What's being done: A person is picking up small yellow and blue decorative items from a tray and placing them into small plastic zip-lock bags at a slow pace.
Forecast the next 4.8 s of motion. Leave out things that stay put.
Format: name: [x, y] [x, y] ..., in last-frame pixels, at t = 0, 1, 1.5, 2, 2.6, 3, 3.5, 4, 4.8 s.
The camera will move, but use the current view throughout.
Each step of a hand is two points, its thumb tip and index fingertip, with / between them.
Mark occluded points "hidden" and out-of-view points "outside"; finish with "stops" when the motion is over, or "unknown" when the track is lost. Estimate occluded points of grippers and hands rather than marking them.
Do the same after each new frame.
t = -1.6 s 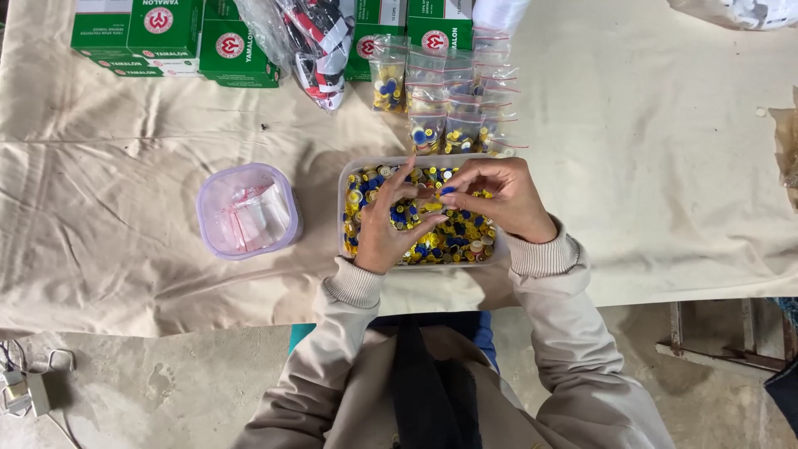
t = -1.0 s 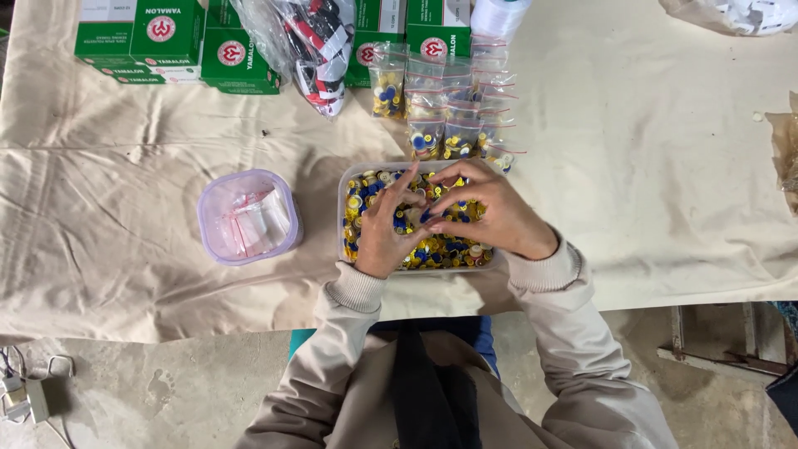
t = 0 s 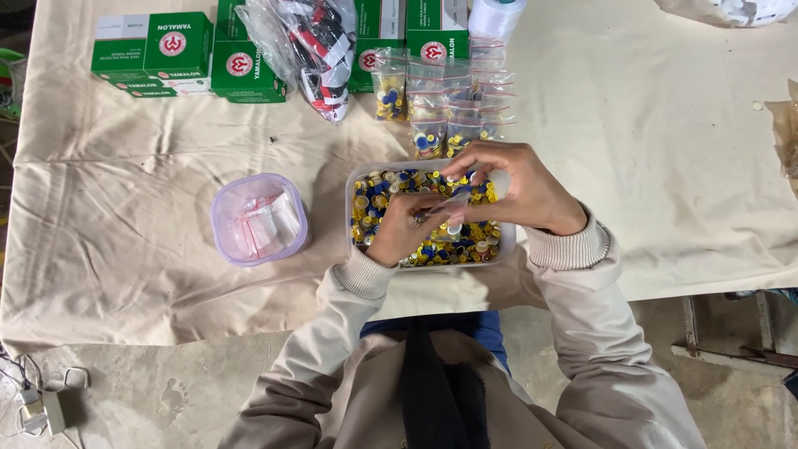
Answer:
zip bag filled with buttons: [449, 212] [390, 104] [394, 110] stops
small clear zip bag: hidden hidden [258, 206] [253, 207] [233, 219] [278, 202] [411, 219] [425, 229] [425, 218]
left hand: [453, 202]/[456, 212] [273, 220]/[258, 211] [254, 216]/[252, 217] [253, 210]/[235, 213] [218, 225]/[217, 201] [300, 207]/[289, 221] [422, 231]/[403, 221] [423, 232]/[409, 213] [413, 233]/[398, 203]
right hand: [446, 217]/[444, 179] [388, 93]/[387, 91] [392, 93]/[391, 92] [370, 110]/[365, 110] [388, 124]/[386, 126] [375, 187]/[370, 179] [407, 254]/[413, 237] [443, 226]/[441, 213] [445, 237]/[449, 224]

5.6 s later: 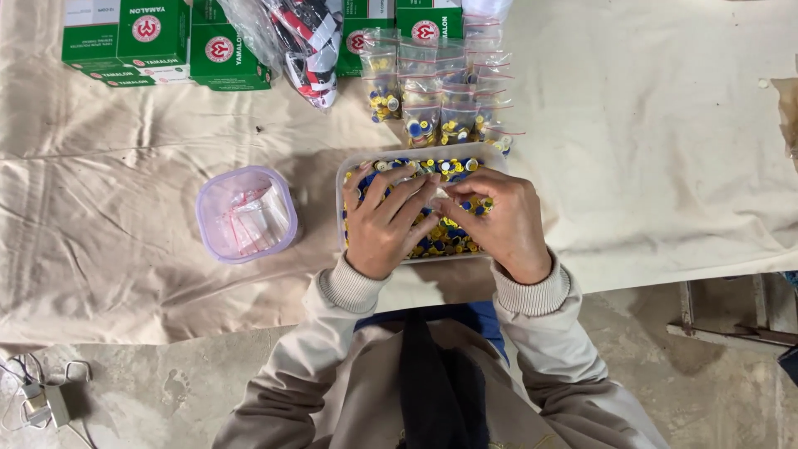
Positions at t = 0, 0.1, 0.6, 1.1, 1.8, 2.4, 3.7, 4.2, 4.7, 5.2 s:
small clear zip bag: [434, 195] [435, 194] [422, 192] [421, 198] [423, 205] [423, 205] [427, 202] [424, 202] stops
left hand: [444, 199]/[435, 179] [447, 202]/[438, 182] [433, 201]/[413, 171] [431, 206]/[413, 176] [440, 214]/[423, 183] stops
right hand: [433, 199]/[446, 194] [433, 197]/[448, 196] [481, 193]/[473, 180] [486, 223]/[486, 227] [446, 197]/[442, 187] [438, 204]/[438, 195] [464, 238]/[462, 230] [454, 208]/[454, 208] [450, 195]/[446, 189] [440, 201]/[433, 193]

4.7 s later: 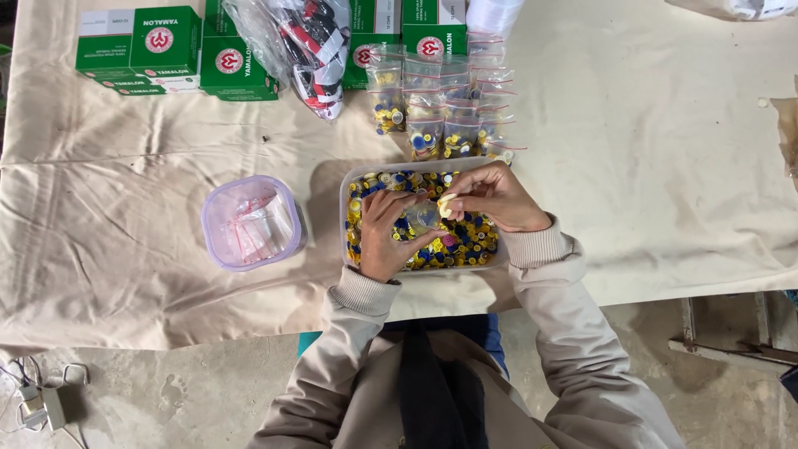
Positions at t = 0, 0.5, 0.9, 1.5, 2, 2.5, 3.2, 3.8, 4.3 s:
pink button: [449, 241] [449, 241] [449, 241] [449, 241] [451, 237] [459, 203] [435, 204] [427, 210] [421, 214]
right hand: [452, 207]/[448, 200] [442, 213]/[435, 204] [440, 203]/[440, 194] [461, 245]/[451, 234] [445, 244]/[446, 242] [458, 212]/[456, 203] [430, 212]/[430, 200] [429, 204]/[429, 192] [467, 248]/[474, 238]

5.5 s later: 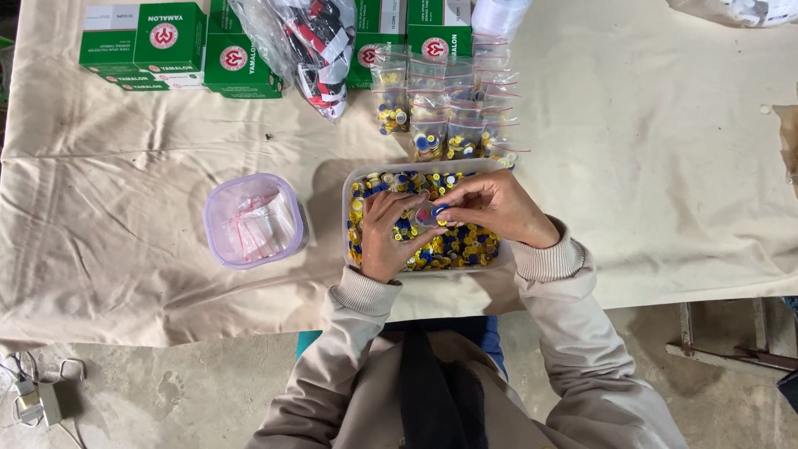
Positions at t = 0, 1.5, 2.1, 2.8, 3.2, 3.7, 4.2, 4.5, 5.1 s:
blue button: hidden hidden hidden hidden [461, 203] [444, 205] [444, 208] hidden hidden
right hand: [441, 217]/[436, 205] [427, 207]/[425, 195] [446, 195]/[440, 186] [446, 250]/[445, 244] [461, 212]/[458, 199] [444, 211]/[440, 198] [443, 215]/[439, 199] [437, 216]/[434, 202] [433, 211]/[431, 193]

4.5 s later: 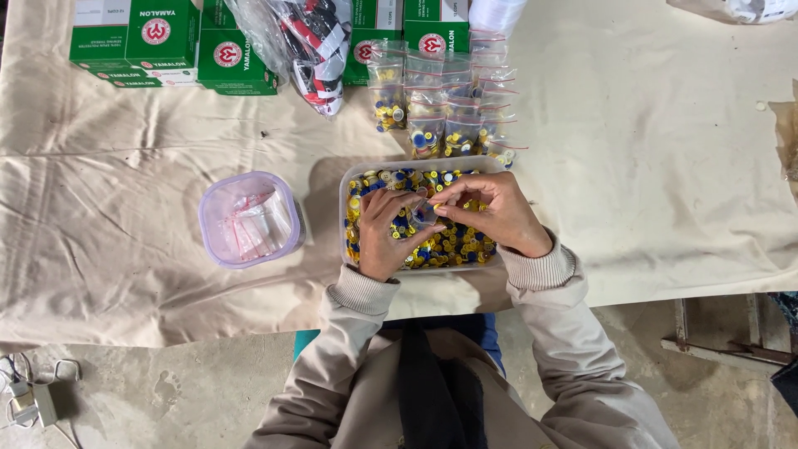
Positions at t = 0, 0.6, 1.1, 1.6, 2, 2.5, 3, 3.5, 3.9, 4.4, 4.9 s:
right hand: [435, 213]/[432, 200] [431, 208]/[429, 191] [450, 209]/[448, 198] [442, 213]/[441, 208] [456, 210]/[452, 195] [449, 218]/[442, 200] [443, 212]/[440, 197] [451, 205]/[437, 197] [449, 215]/[442, 208] [431, 251]/[432, 245] [468, 210]/[465, 196]

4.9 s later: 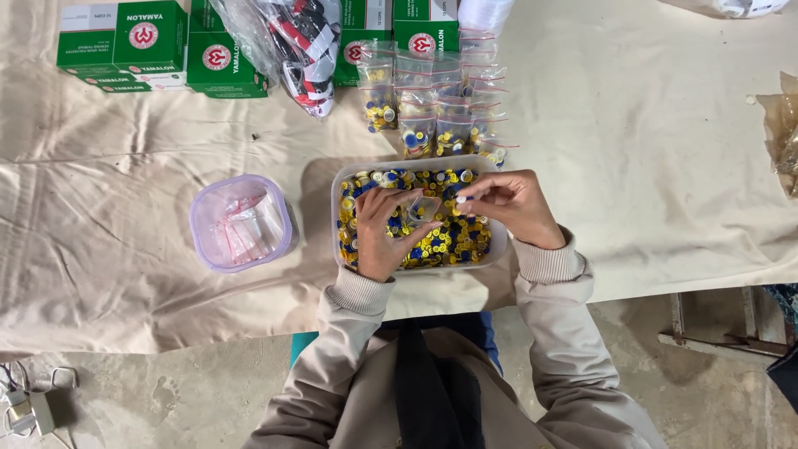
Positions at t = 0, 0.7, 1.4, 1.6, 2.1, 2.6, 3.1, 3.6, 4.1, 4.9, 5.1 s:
white button: [461, 200] [435, 205] hidden hidden hidden hidden hidden hidden hidden hidden hidden
yellow button: hidden hidden hidden hidden hidden hidden [443, 202] [431, 191] hidden hidden hidden
yellow button: hidden hidden hidden hidden hidden hidden hidden hidden hidden [447, 236] [454, 215]
right hand: [460, 209]/[457, 195] [438, 209]/[430, 197] [424, 213]/[416, 203] [443, 196]/[438, 183] [453, 226]/[454, 211] [446, 235]/[446, 228] [446, 211]/[440, 195] [430, 197]/[427, 183] [458, 234]/[455, 222] [446, 236]/[444, 235] [454, 219]/[451, 211]

